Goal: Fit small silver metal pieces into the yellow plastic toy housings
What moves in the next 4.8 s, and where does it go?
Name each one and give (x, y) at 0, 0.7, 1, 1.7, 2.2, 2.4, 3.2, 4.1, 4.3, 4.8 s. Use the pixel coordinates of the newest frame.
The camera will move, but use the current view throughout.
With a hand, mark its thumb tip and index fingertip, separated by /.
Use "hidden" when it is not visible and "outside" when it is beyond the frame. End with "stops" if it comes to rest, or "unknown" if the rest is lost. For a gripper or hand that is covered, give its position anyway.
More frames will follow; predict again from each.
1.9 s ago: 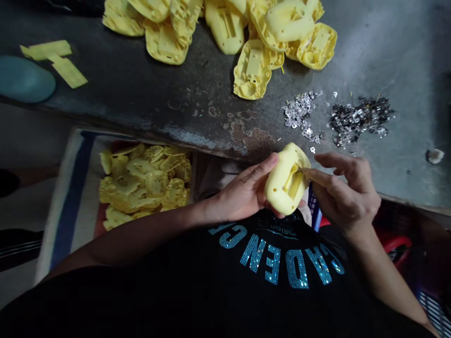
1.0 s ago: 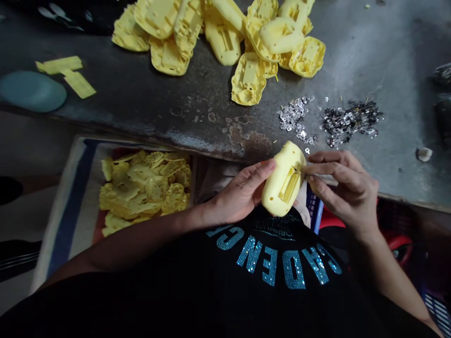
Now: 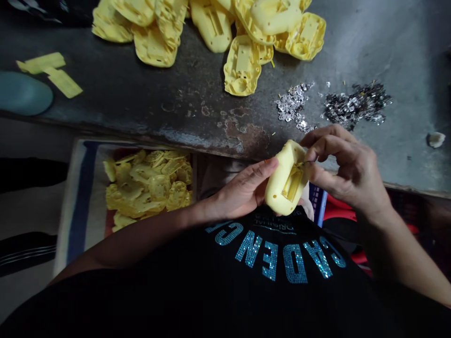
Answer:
yellow plastic toy housing: (287, 178) (286, 177) (284, 176) (282, 177) (286, 176) (288, 178) (277, 179) (264, 146) (258, 149) (266, 158)
small silver metal piece: (302, 163) (297, 162) (292, 162) hidden hidden hidden hidden hidden hidden hidden
left hand: (278, 157)/(297, 164) (281, 160)/(295, 165) (275, 157)/(293, 161) (274, 156)/(301, 162) (282, 168)/(289, 163) (287, 182)/(293, 162) (277, 180)/(285, 147) (250, 135)/(273, 129) (236, 126)/(268, 133) (250, 138)/(277, 138)
right hand: (301, 167)/(309, 166) (294, 167)/(301, 169) (291, 165)/(292, 165) (305, 170)/(292, 162) (294, 175)/(296, 143) (292, 177)/(298, 146) (289, 173)/(295, 136) (339, 139)/(335, 140) (324, 128)/(317, 128) (326, 147)/(323, 150)

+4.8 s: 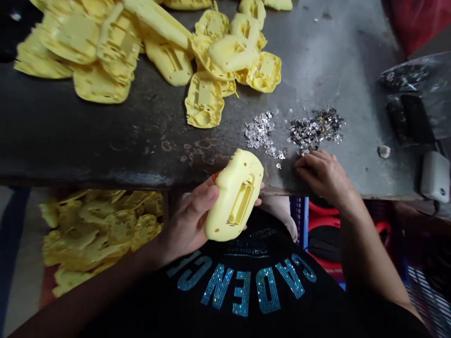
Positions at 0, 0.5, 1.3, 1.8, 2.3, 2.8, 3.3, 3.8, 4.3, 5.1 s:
yellow plastic toy housing: (235, 195) (238, 189) (260, 199) (262, 196) (264, 198) (262, 201) (263, 200) (260, 197) (258, 198) (262, 197)
small silver metal piece: hidden hidden (256, 194) (262, 198) (261, 203) (264, 204) (257, 199) hidden hidden hidden
left hand: (212, 182)/(246, 170) (220, 168)/(261, 171) (230, 188)/(269, 179) (229, 187)/(264, 179) (234, 216)/(252, 186) (231, 207)/(258, 188) (232, 204)/(258, 188) (221, 200)/(255, 185) (219, 207)/(254, 191) (245, 244)/(254, 196)
right hand: (297, 168)/(295, 171) (296, 168)/(295, 167) (266, 201)/(246, 202) (275, 200)/(258, 206) (264, 204)/(262, 208) (269, 203)/(276, 209) (262, 199)/(266, 203) (276, 204)/(250, 202) (279, 205)/(255, 207) (256, 210)/(251, 179)

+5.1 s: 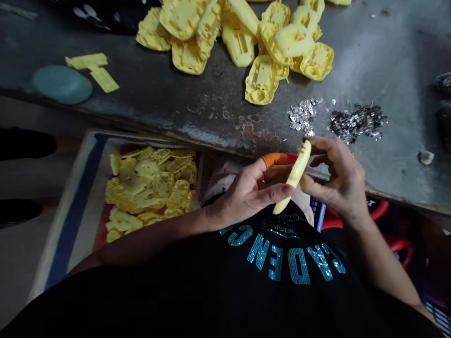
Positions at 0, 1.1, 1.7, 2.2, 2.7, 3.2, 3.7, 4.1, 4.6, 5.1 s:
yellow plastic toy housing: (293, 177) hidden (155, 169) stops
yellow plastic toy housing: (262, 80) (233, 125) (299, 156) (301, 160) (299, 164) (296, 177) (296, 178) stops
small silver metal piece: hidden hidden hidden hidden (346, 152) (320, 157) (318, 160) (314, 162) (325, 162) (318, 164)
right hand: (295, 177)/(301, 146) (249, 130)/(244, 127) (352, 156)/(349, 155) (346, 160)/(345, 153) (349, 157)/(347, 156) (323, 167)/(319, 158) (322, 170)/(316, 158) (317, 167)/(315, 161) (325, 170)/(326, 165) (322, 171)/(319, 166)

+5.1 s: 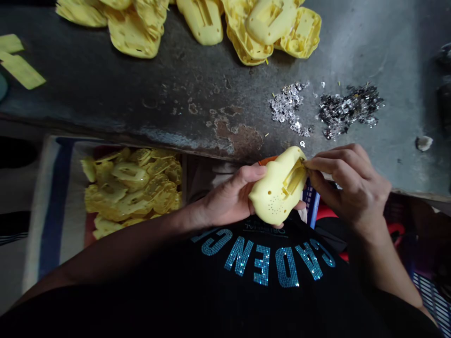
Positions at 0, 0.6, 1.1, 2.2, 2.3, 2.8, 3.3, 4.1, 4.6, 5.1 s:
yellow plastic toy housing: (279, 186) (283, 185) (296, 202) (242, 151) (247, 155) (268, 172) (274, 172) (273, 183) stops
small silver metal piece: hidden hidden hidden hidden hidden hidden (323, 155) (289, 173) stops
left hand: (269, 163)/(299, 159) (274, 180)/(297, 158) (293, 225)/(310, 178) (211, 139)/(247, 118) (219, 139)/(254, 125) (251, 145)/(284, 144) (266, 147)/(295, 158) stops
right hand: (309, 170)/(304, 166) (306, 171)/(305, 156) (310, 179)/(317, 168) (313, 125)/(310, 129) (313, 127)/(312, 132) (335, 154)/(333, 156) (323, 161)/(324, 158) (295, 178)/(289, 175) (295, 179)/(283, 174) (297, 182)/(286, 179)

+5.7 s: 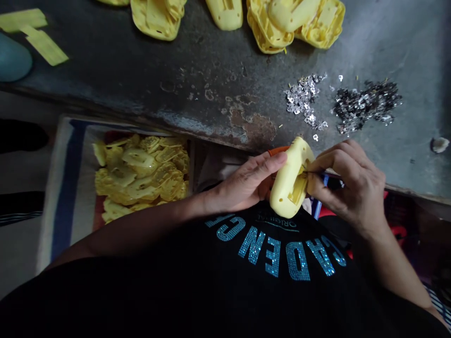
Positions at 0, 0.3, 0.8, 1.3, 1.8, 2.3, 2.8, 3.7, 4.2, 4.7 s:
yellow plastic toy housing: (291, 177) (296, 176) (296, 177) (294, 174) (292, 179) (300, 193) (294, 203) (288, 186) (291, 184) (295, 173)
small silver metal piece: (305, 172) (310, 169) (308, 169) (313, 170) (320, 171) (316, 182) (312, 192) hidden hidden hidden
left hand: (289, 150)/(307, 153) (291, 150)/(308, 150) (290, 156)/(305, 152) (288, 146)/(304, 152) (289, 152)/(304, 151) (299, 205)/(304, 150) (295, 187)/(303, 166) (281, 158)/(302, 158) (289, 160)/(303, 155) (294, 165)/(302, 146)
right hand: (308, 171)/(314, 176) (314, 169)/(320, 175) (310, 170)/(317, 176) (314, 175)/(304, 169) (322, 177)/(321, 174) (311, 181)/(316, 189) (320, 196)/(322, 199) (316, 183)/(306, 176) (317, 186)/(305, 180) (305, 172)/(306, 141)

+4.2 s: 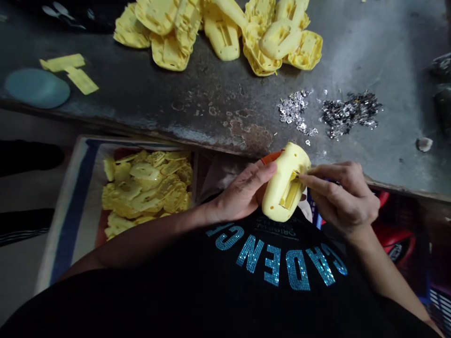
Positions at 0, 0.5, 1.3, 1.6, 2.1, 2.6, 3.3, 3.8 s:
yellow plastic toy housing: (286, 182) (290, 173) (308, 184) (274, 151) (275, 158) (293, 173) (283, 172) (281, 175)
small silver metal piece: hidden hidden hidden hidden (309, 147) (310, 160) (295, 160) hidden
left hand: (281, 160)/(296, 157) (287, 164)/(295, 149) (300, 196)/(304, 173) (268, 149)/(273, 123) (265, 143)/(283, 141) (286, 153)/(307, 155) (273, 153)/(295, 154) (268, 152)/(296, 153)
right hand: (311, 185)/(298, 178) (299, 172)/(297, 144) (315, 181)/(335, 152) (310, 146)/(314, 147) (307, 146)/(310, 149) (312, 162)/(316, 164) (300, 164)/(298, 158) (303, 172)/(290, 160)

